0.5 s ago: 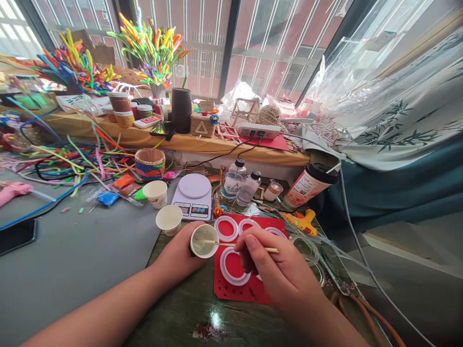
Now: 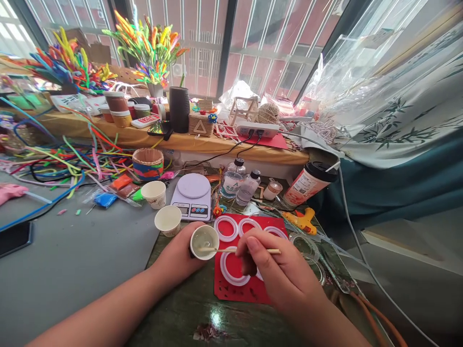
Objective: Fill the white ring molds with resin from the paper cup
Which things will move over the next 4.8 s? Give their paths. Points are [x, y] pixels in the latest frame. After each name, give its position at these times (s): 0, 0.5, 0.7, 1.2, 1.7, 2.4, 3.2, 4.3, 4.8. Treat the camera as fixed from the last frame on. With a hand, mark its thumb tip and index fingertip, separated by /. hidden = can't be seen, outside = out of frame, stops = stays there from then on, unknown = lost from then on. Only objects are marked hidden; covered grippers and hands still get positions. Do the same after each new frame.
wooden stirring stick: [239, 251] [239, 243] [248, 245] [243, 248] [248, 239] [245, 239] [246, 240] [242, 248] [239, 259]
right hand: [248, 231]/[240, 259] [250, 230]/[242, 256] [250, 234]/[242, 258] [249, 233]/[241, 259] [254, 224]/[246, 249] [254, 226]/[245, 252] [250, 231]/[242, 257] [247, 235]/[239, 263] [245, 240]/[238, 269]

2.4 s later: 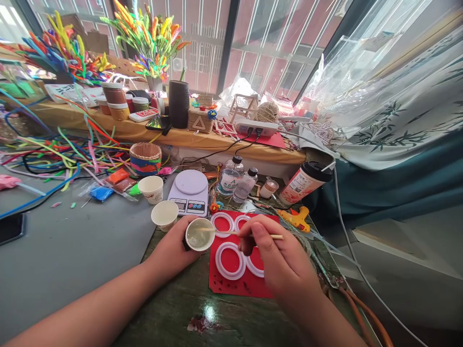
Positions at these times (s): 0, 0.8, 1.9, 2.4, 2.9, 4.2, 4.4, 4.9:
wooden stirring stick: [241, 233] [241, 234] [238, 242] [235, 252] [240, 246] [235, 250] [238, 240] [237, 244]
right hand: [250, 221]/[241, 246] [246, 225]/[237, 251] [243, 229]/[234, 257] [241, 234]/[233, 262] [245, 232]/[237, 258] [242, 229]/[237, 258] [245, 226]/[237, 254] [246, 224]/[235, 250]

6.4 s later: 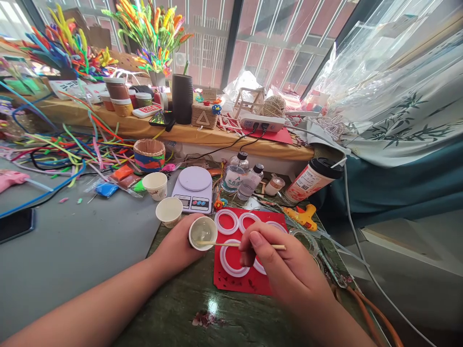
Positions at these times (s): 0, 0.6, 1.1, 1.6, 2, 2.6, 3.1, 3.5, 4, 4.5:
wooden stirring stick: [241, 245] [241, 244] [249, 235] [246, 241] [242, 240] [245, 240] [244, 241] [246, 240] stops

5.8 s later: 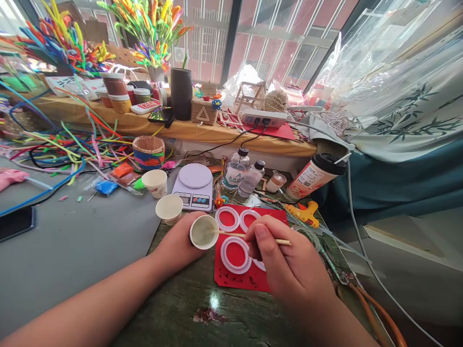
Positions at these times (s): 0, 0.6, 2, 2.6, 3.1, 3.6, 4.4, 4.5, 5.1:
right hand: [251, 226]/[245, 254] [249, 226]/[241, 252] [248, 230]/[250, 264] [249, 226]/[243, 252] stops

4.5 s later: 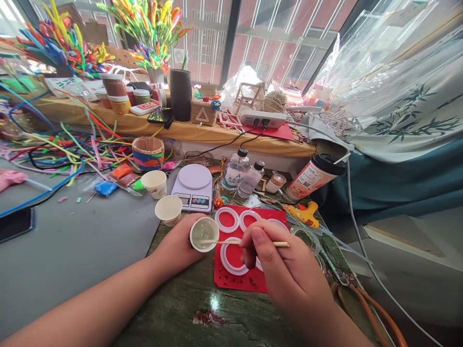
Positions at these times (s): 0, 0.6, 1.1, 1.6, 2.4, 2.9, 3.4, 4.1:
wooden stirring stick: [244, 243] [247, 236] [246, 241] [253, 234] [247, 231] [239, 224] [259, 217] [290, 213]
right hand: [250, 224]/[244, 254] [250, 226]/[243, 254] [251, 224]/[245, 254] [262, 223]/[249, 249] [258, 219]/[244, 240] [257, 197]/[257, 218] [292, 196]/[292, 214] [351, 196]/[347, 219]

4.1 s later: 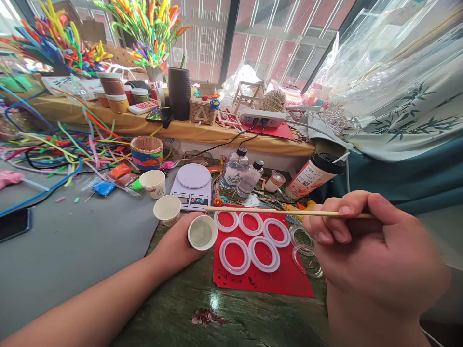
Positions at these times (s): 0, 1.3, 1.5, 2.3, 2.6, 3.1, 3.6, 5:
wooden stirring stick: [289, 212] [254, 212] [258, 210] [249, 235] [247, 219] [282, 216] [247, 236] [244, 242]
left hand: [209, 242]/[211, 223] [207, 241]/[211, 223] [208, 240]/[211, 222] [208, 241]/[210, 227] [207, 242]/[211, 226] [208, 241]/[210, 222] [209, 242]/[211, 228] [210, 247]/[210, 234]
right hand: [351, 195]/[347, 217] [285, 192]/[285, 207] [301, 189]/[301, 206] [255, 213]/[254, 239] [275, 197]/[274, 215] [337, 192]/[335, 219] [252, 215]/[250, 241] [253, 226]/[250, 246]

